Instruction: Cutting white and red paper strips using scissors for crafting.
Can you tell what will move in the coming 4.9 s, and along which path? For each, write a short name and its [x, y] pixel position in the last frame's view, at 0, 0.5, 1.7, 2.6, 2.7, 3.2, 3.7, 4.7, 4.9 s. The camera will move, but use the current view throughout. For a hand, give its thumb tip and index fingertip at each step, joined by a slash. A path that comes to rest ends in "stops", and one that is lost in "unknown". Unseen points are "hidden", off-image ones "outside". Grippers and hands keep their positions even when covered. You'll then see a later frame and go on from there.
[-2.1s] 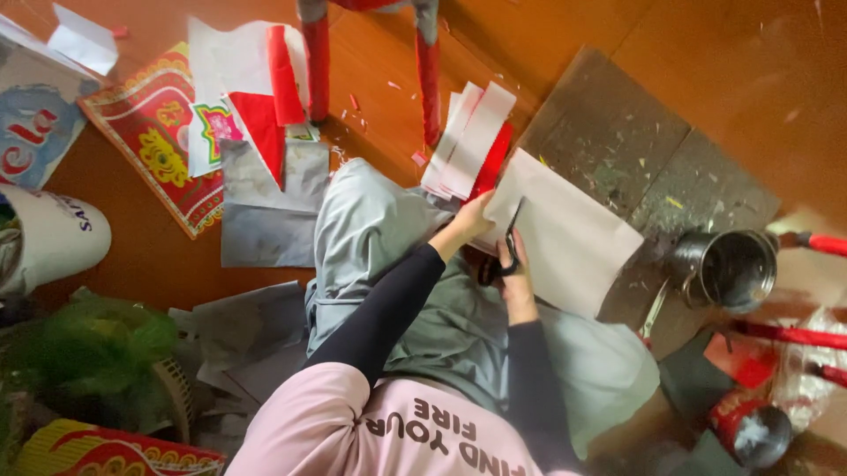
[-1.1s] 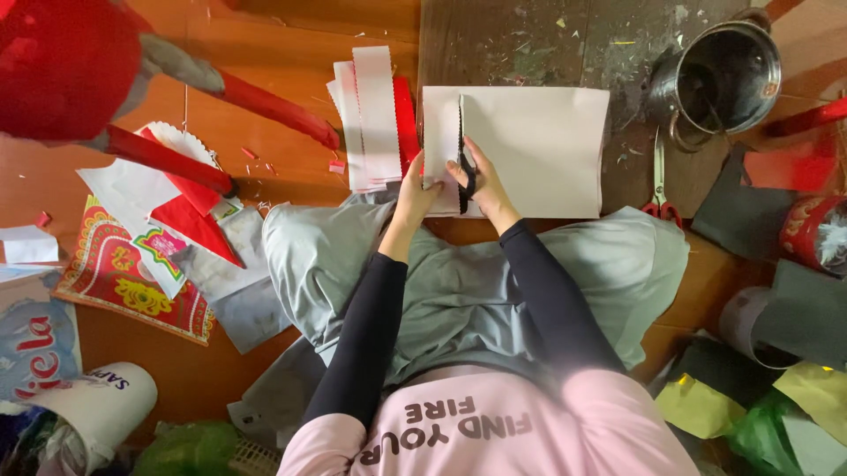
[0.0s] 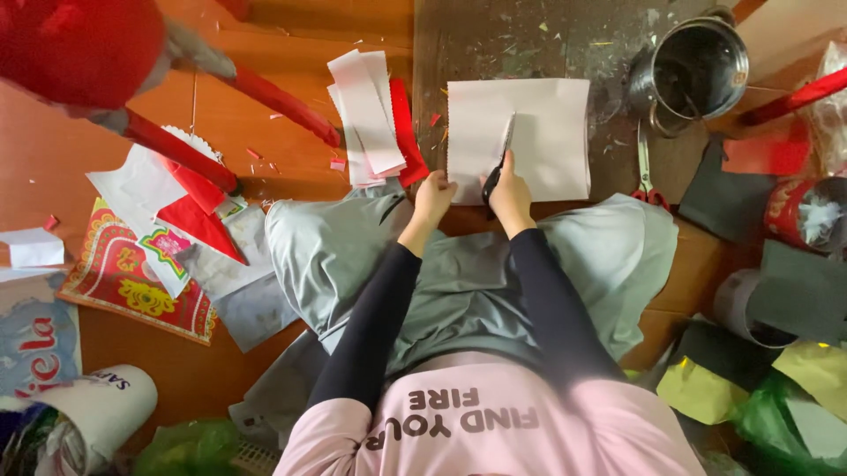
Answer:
black-handled pinking shears: [499, 161] [495, 169] [486, 228] [463, 225] [463, 226] [459, 212] [458, 198] [453, 161] [453, 147]
large white-backed red paper sheets: [519, 139] [514, 140] [476, 119] [481, 127] [483, 126] [482, 129] [482, 130] [483, 137] [492, 139]
left hand: [454, 180]/[443, 169] [456, 179]/[446, 181] [442, 177]/[426, 154] [445, 177]/[433, 154] [445, 178]/[433, 154] [442, 176]/[426, 152] [441, 177]/[426, 149] [437, 186]/[429, 156] [442, 188]/[425, 156]
right hand: [481, 176]/[510, 147] [479, 177]/[505, 149] [487, 224]/[489, 207] [448, 226]/[450, 199] [447, 226]/[454, 198] [448, 211]/[455, 188] [445, 198]/[455, 175] [439, 163]/[448, 138] [437, 149]/[449, 122]

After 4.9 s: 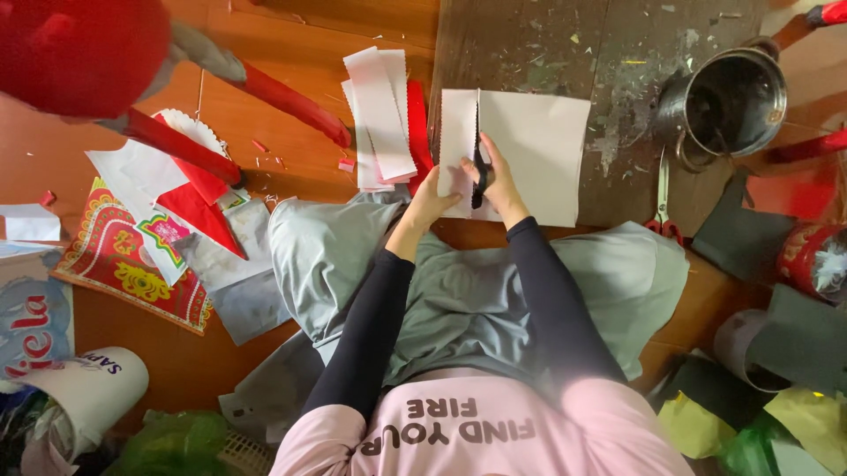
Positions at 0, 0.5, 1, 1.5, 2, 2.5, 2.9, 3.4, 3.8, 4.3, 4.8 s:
black-handled pinking shears: [478, 159] [481, 158] [523, 195] [524, 188] [522, 195] [522, 204] [530, 196] [561, 194] [586, 206] [559, 190] [557, 191]
large white-backed red paper sheets: [519, 156] [529, 164] [569, 176] [569, 170] [565, 176] [567, 184] [532, 187] [531, 192] [531, 185] [500, 149] [497, 146]
white zigzag-edged paper strip: [458, 148] [442, 135] [385, 133] stops
left hand: [461, 198]/[446, 162] [448, 186]/[431, 152] [424, 183]/[414, 158] [505, 194]/[506, 198] [494, 192]/[478, 183] [492, 180]/[470, 174] [460, 192]/[452, 188] [468, 200]/[459, 209] [477, 198]/[459, 196] [465, 191]/[451, 172] [467, 193]/[444, 166]
right hand: [461, 160]/[476, 132] [465, 165]/[480, 135] [507, 207]/[522, 177] [506, 197]/[520, 177] [506, 201]/[513, 201] [510, 204]/[515, 207] [513, 210]/[535, 178] [538, 197]/[556, 177] [580, 190]/[579, 201] [542, 192]/[558, 180] [537, 192]/[545, 200]

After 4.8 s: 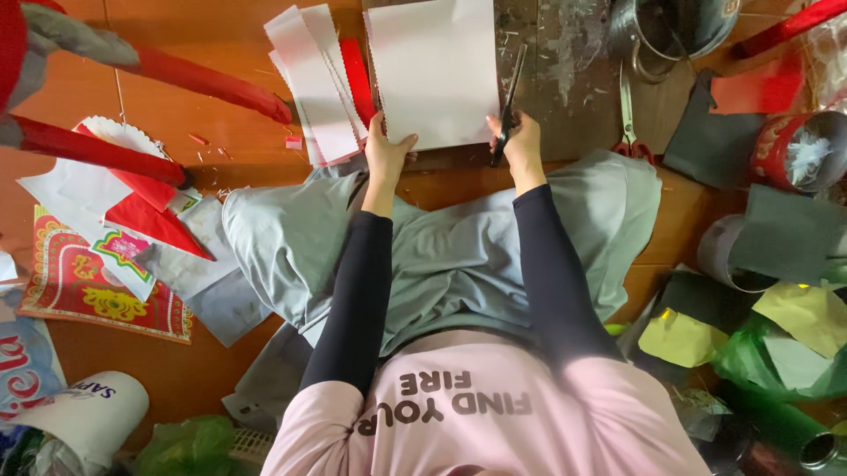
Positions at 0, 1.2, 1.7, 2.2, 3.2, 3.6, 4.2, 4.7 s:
black-handled pinking shears: [507, 112] [443, 200] [438, 193] [436, 175] [438, 141] [436, 129] [446, 122] [450, 120]
large white-backed red paper sheets: [434, 74] [439, 86] [441, 103] [444, 105] [453, 114] [450, 115] [470, 122] [442, 116]
white zigzag-edged paper strip: hidden hidden hidden hidden hidden [407, 116] [384, 97] [316, 91]
left hand: [415, 134]/[386, 110] [413, 128]/[388, 102] [413, 140]/[387, 105] [416, 145]/[393, 112] [423, 160]/[407, 120] [417, 163]/[404, 121] [393, 143]/[367, 112] [335, 127]/[311, 105]
right hand: [486, 117]/[497, 125] [429, 203]/[432, 175] [425, 195]/[431, 169] [422, 176]/[426, 153] [424, 146]/[431, 120] [420, 134]/[431, 100] [427, 136]/[448, 92] [433, 122]/[463, 104]

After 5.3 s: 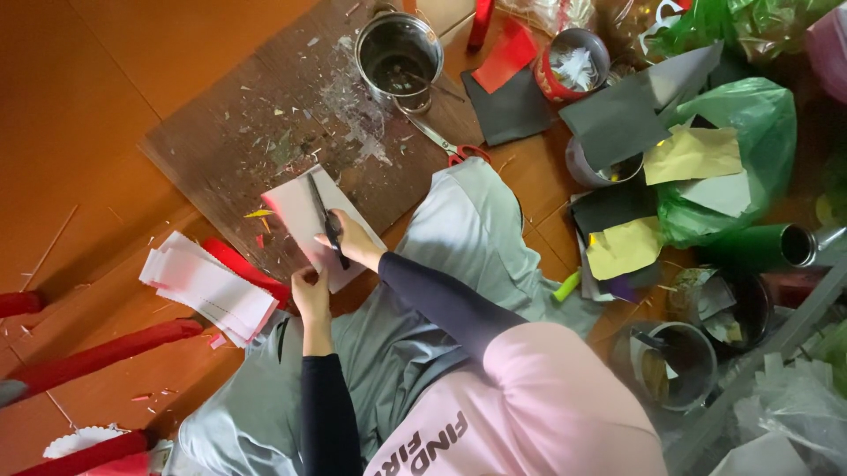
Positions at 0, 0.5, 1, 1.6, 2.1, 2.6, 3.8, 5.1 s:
black-handled pinking shears: [327, 225] [321, 223] [317, 226] [343, 272] [357, 289] [348, 279] [363, 267] [360, 255]
large white-backed red paper sheets: [318, 227] [284, 220] [273, 221] [279, 219] [264, 221] [264, 220] [277, 206] [306, 207]
left hand: [325, 267]/[311, 267] [308, 262]/[305, 276] [302, 258]/[297, 258] [314, 264]/[299, 251] [302, 259]/[284, 248] [305, 258]/[286, 248] [317, 243]/[298, 236] [329, 246]/[303, 232]
right hand: [316, 237]/[331, 210] [309, 241]/[321, 207] [312, 248]/[321, 218] [334, 285]/[326, 257] [344, 298]/[342, 272] [337, 297]/[334, 265] [349, 280]/[347, 252] [339, 267]/[337, 240]

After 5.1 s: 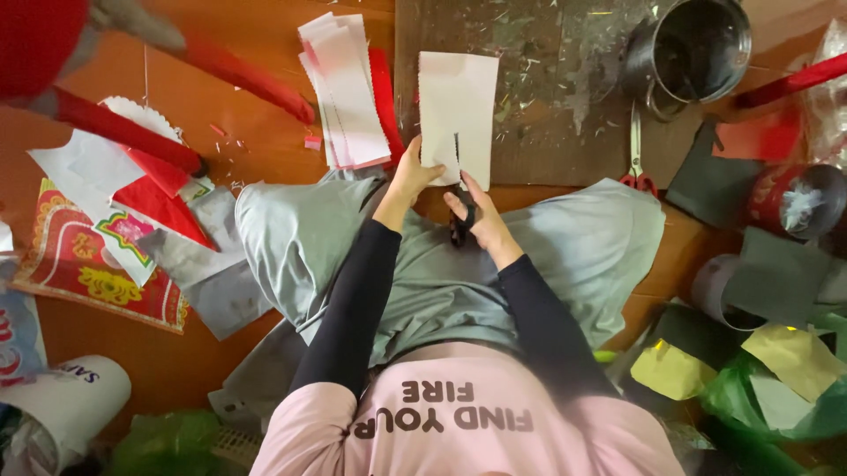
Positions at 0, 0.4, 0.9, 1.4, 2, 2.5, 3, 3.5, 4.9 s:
black-handled pinking shears: [462, 196] [468, 183] [472, 167] [466, 167] [474, 153] [473, 142] [584, 145] [598, 139] [598, 139]
red-handled scissors: [637, 161] [637, 161] [637, 161] [637, 161] [637, 161] [637, 161] [637, 161] [623, 160] [528, 217]
large white-backed red paper sheets: [458, 116] [466, 122] [466, 125] [458, 134] [485, 136] [490, 144] stops
white and red zigzag-edged paper strip: hidden hidden hidden hidden [436, 147] [417, 134] [389, 111] [400, 149] [433, 139]
left hand: [445, 165]/[432, 133] [446, 170]/[437, 139] [445, 174]/[435, 142] [434, 162]/[416, 124] [436, 173]/[424, 128] [421, 161]/[407, 117] [392, 145]/[372, 105] [377, 129]/[381, 124] [416, 148]/[414, 105]
right hand: [447, 194]/[459, 168] [450, 182]/[463, 155] [451, 169]/[461, 140] [447, 173]/[455, 146] [451, 158]/[461, 125] [454, 158]/[471, 118] [569, 164]/[595, 120] [627, 179]/[633, 178] [542, 253]/[512, 233]

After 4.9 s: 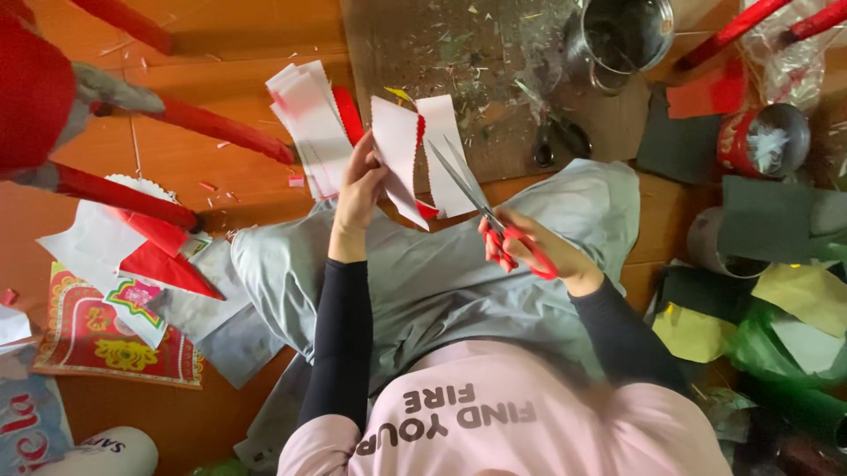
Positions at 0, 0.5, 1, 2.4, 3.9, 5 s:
red-handled scissors: [490, 214] [474, 195] [489, 135] [477, 211] [515, 95] [515, 95]
large white-backed red paper sheets: [446, 153] [446, 153] [446, 153] [446, 153] [403, 135] [482, 110]
white and red zigzag-edged paper strip: [398, 159] [421, 175] [434, 171] [395, 184] [387, 206] [404, 187]
left hand: [383, 170]/[374, 131] [395, 179]/[407, 150] [405, 183]/[414, 151] [396, 168]/[377, 124] [390, 183]/[392, 164] [404, 186]/[398, 156]
right hand: [511, 246]/[483, 233] [497, 213]/[470, 218] [455, 173]/[475, 141] [486, 243]/[471, 222] [417, 173]/[430, 161] [413, 142]/[402, 148]

